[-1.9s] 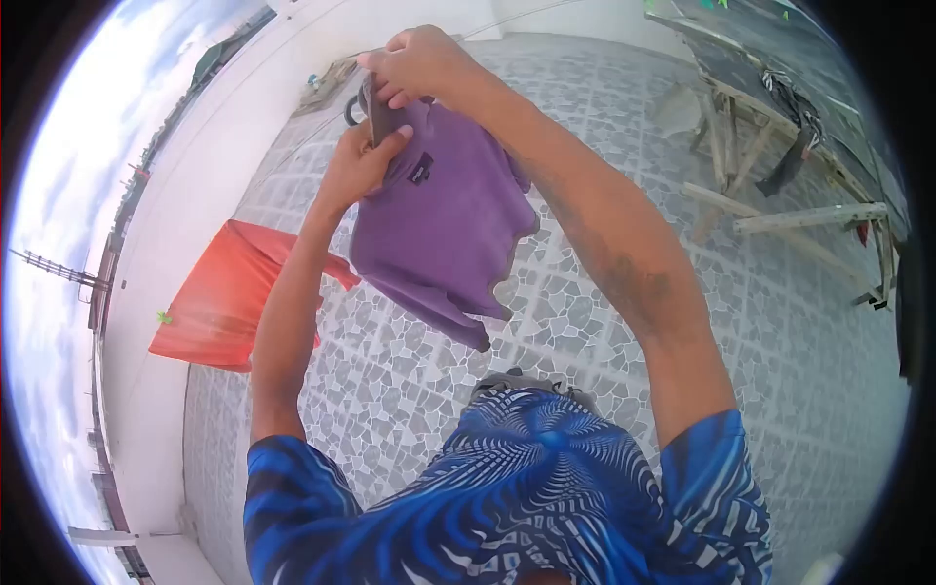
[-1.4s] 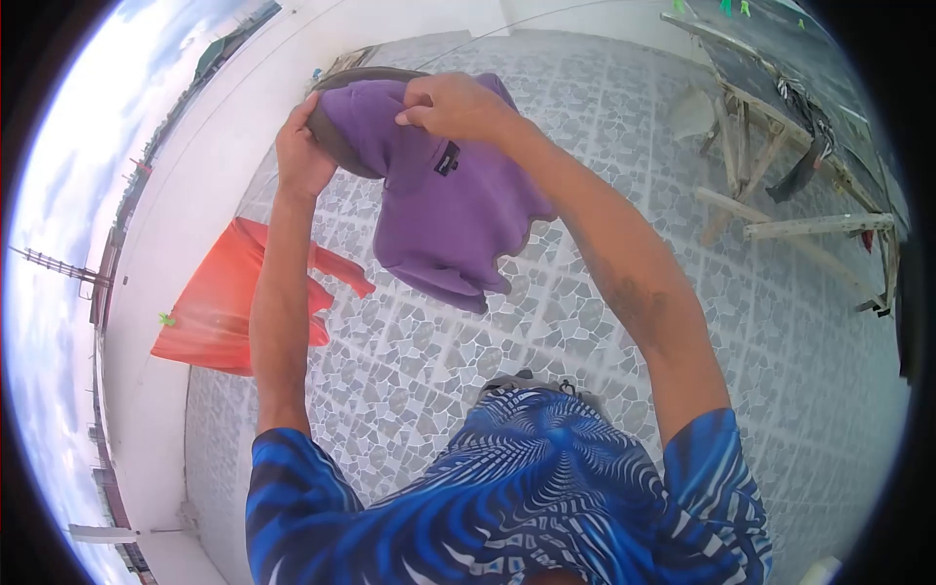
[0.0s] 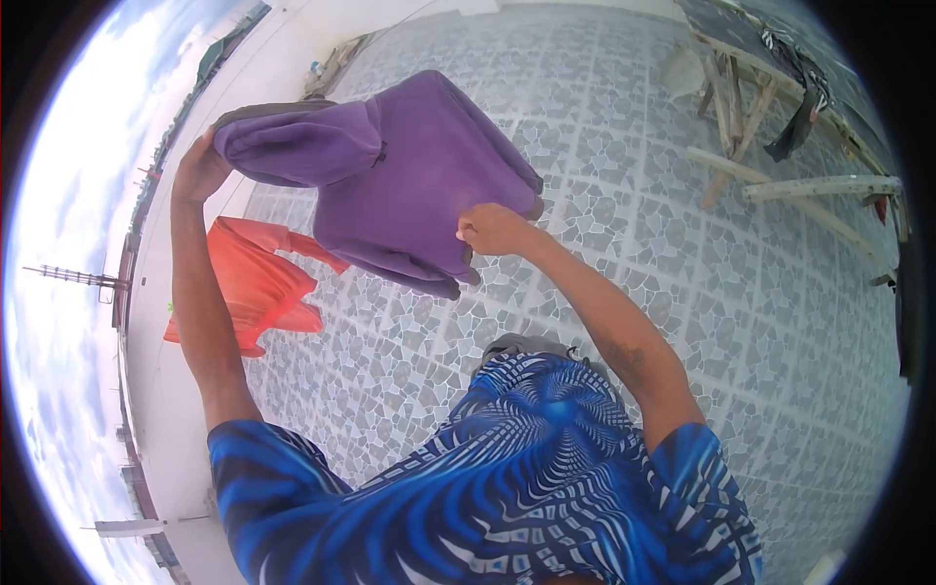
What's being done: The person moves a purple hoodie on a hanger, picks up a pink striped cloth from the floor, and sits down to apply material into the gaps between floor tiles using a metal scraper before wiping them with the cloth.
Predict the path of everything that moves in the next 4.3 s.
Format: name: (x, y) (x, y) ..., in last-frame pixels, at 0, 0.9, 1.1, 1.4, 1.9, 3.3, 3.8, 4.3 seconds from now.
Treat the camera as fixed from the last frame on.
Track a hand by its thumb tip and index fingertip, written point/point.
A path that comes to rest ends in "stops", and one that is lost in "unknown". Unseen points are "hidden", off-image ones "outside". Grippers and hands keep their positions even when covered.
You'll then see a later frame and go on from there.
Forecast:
purple hoodie on a black hanger: (409, 178) (432, 201) (429, 205) stops
left hand: (208, 127)/(243, 119) (436, 135)/(435, 149) (460, 165)/(420, 166) (658, 195)/(631, 179) (760, 414)/(754, 416) unknown
right hand: (461, 234)/(466, 237) (696, 327)/(692, 331) (748, 358)/(742, 361) (766, 432)/(760, 435) (840, 431)/(836, 432) unknown

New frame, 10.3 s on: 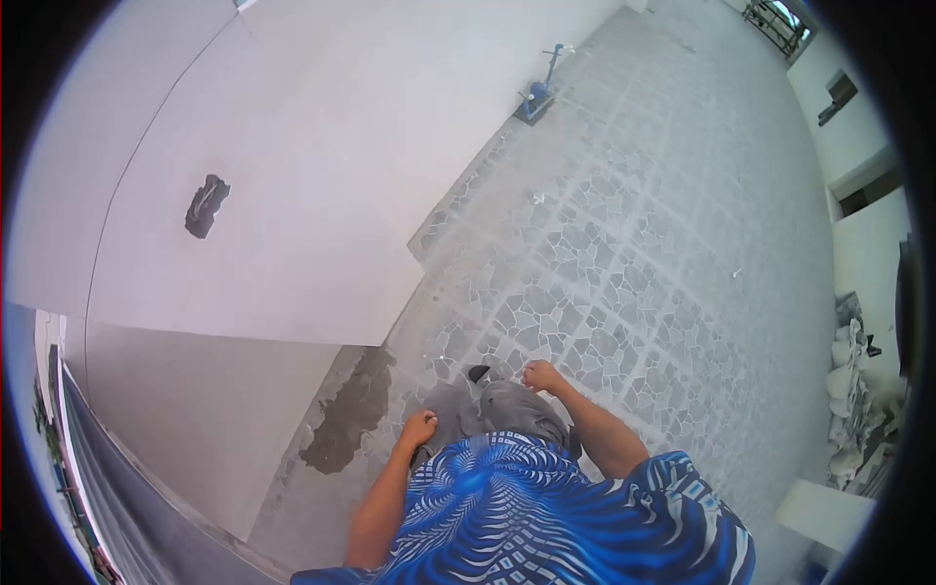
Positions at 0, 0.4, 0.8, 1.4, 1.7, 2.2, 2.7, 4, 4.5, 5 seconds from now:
left hand: (435, 421)/(433, 416) (406, 422)/(406, 418) (370, 425)/(369, 425) (407, 483)/(401, 471) (393, 499)/(393, 488) (382, 488)/(385, 486) (373, 490)/(376, 494) (414, 527)/(416, 522) (389, 498)/(393, 485) (376, 449)/(370, 438)
right hand: (523, 372)/(521, 375) (535, 479)/(533, 477) (486, 523)/(491, 521) (454, 527)/(460, 538) (441, 538)/(444, 544) (441, 541)/(440, 545) (431, 528)/(425, 530) (438, 503)/(435, 504) (423, 513)/(420, 514) (463, 539)/(462, 539)

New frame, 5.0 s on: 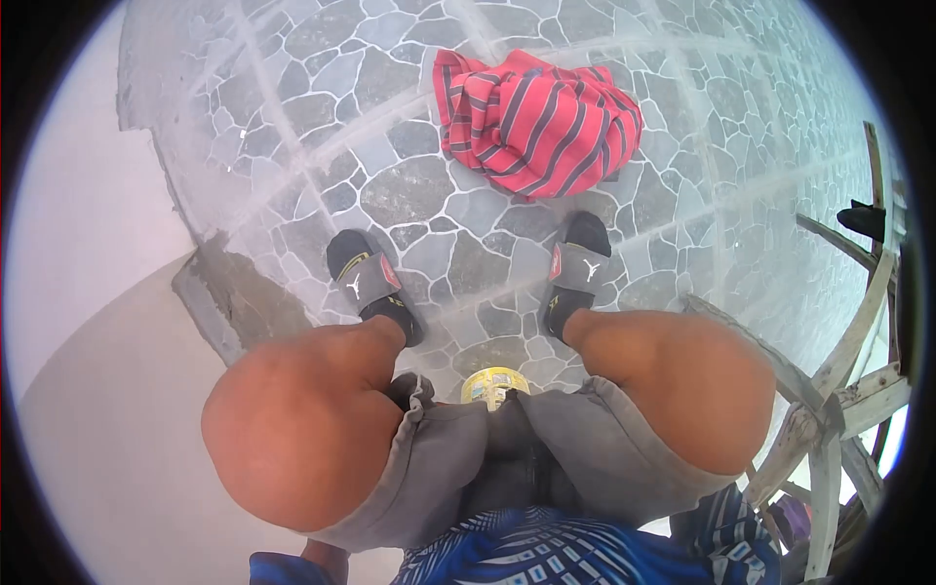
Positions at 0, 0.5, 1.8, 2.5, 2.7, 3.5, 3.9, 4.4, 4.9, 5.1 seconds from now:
left hand: (306, 395)/(292, 384) (313, 400)/(313, 383) (466, 357)/(469, 291) (493, 347)/(506, 285) (494, 341)/(504, 284) (474, 341)/(479, 277) (467, 342)/(464, 283) (472, 337)/(470, 282) stops
right hand: (672, 346)/(668, 346) (669, 357)/(665, 349) (672, 253)/(665, 230) (677, 247)/(673, 229) (681, 255)/(681, 238) (666, 262)/(656, 231) (663, 265)/(656, 236) stops

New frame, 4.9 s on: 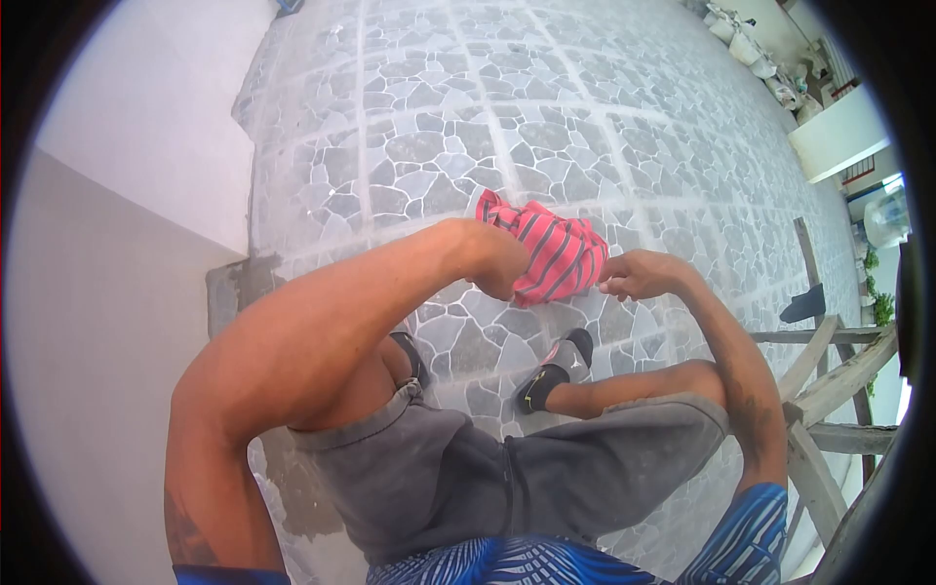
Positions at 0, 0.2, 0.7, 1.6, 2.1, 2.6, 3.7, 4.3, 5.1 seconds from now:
left hand: (501, 298)/(498, 280) (500, 298)/(498, 281) (500, 299)/(498, 280) (500, 299)/(499, 279) (501, 289)/(485, 281) (500, 288)/(485, 281) (498, 299)/(498, 280) (499, 297)/(495, 279) (463, 93)/(470, 72)
right hand: (608, 288)/(603, 283) (608, 287)/(603, 284) (606, 286)/(602, 285) (606, 286)/(603, 285) (605, 286)/(606, 287) (607, 285)/(603, 285) (607, 284)/(604, 284) (606, 285)/(603, 282) (638, 183)/(649, 207)

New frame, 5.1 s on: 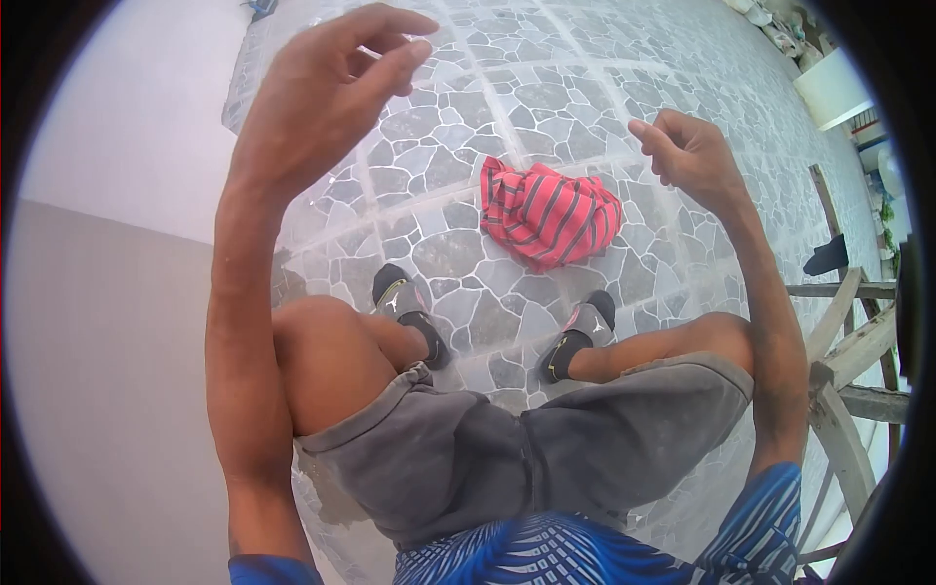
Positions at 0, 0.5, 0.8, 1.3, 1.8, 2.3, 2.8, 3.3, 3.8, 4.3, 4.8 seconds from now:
right hand: (637, 129)/(652, 154) (803, 239)/(776, 161) (728, 272)/(703, 205) (693, 250)/(674, 205) (609, 254)/(596, 231) (722, 229)/(712, 194) (740, 223)/(731, 158) (574, 351)/(567, 323) (559, 321)/(568, 301) (560, 312)/(579, 295) (558, 311)/(573, 293)

